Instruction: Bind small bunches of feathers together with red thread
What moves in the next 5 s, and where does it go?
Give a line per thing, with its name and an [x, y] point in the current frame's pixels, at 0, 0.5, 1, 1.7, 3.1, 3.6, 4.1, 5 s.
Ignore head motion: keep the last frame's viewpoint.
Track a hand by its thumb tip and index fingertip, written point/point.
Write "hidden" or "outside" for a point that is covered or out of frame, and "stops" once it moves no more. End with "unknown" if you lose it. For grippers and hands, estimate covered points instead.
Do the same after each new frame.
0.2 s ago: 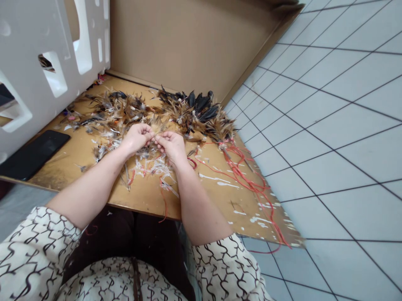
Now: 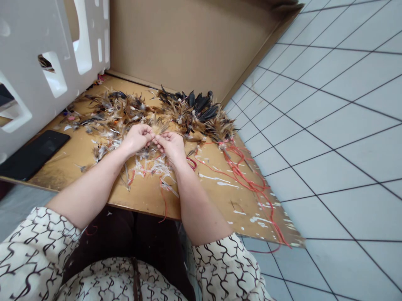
left hand: [154, 136]/[153, 137] [156, 140]/[155, 139] [160, 138]/[157, 141] [159, 137]/[158, 142] [153, 137]/[151, 138] [148, 132]/[149, 134] [147, 126]/[147, 123] [150, 130]/[149, 130]
right hand: [152, 135]/[158, 138] [157, 134]/[161, 137] [157, 133]/[162, 136] [157, 132]/[163, 137] [167, 128]/[172, 134] [164, 129]/[168, 133] [159, 130]/[165, 137] [159, 129]/[165, 136]

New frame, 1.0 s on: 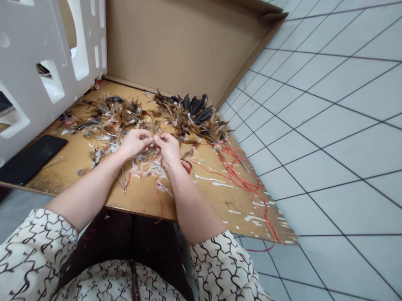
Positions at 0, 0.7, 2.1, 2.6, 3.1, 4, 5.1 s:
small bunch of brown feathers: [155, 130] [158, 131] [160, 137] [159, 137] [155, 137] [156, 135] [156, 133]
left hand: [155, 141]/[152, 143] [154, 140]/[153, 145] [149, 139]/[147, 141] [144, 135]/[144, 136] [142, 129]/[142, 126] [145, 133]/[144, 133] [156, 136]/[149, 133]
right hand: [152, 135]/[157, 139] [153, 135]/[158, 140] [162, 131]/[167, 137] [159, 132]/[163, 136] [154, 133]/[160, 139] [154, 132]/[160, 138] [151, 134]/[157, 140]

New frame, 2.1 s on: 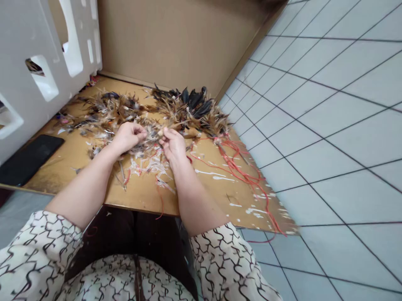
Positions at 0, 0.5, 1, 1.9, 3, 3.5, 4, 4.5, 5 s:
small bunch of brown feathers: [159, 132] [158, 132] [153, 133] [154, 130] [154, 129] [153, 128] [150, 130] [156, 130] [164, 133]
left hand: [147, 135]/[145, 137] [142, 131]/[143, 132] [140, 125]/[140, 122] [143, 129]/[142, 129] [154, 132]/[147, 129] [153, 134]/[147, 130] [150, 143]/[146, 134] [153, 142]/[152, 133] [157, 153]/[154, 149]
right hand: [160, 126]/[166, 132] [157, 127]/[162, 131] [153, 128]/[159, 135] [153, 127]/[158, 134] [149, 129]/[156, 136] [150, 129]/[156, 137] [145, 134]/[152, 139] [150, 128]/[158, 137] [164, 122]/[170, 131]

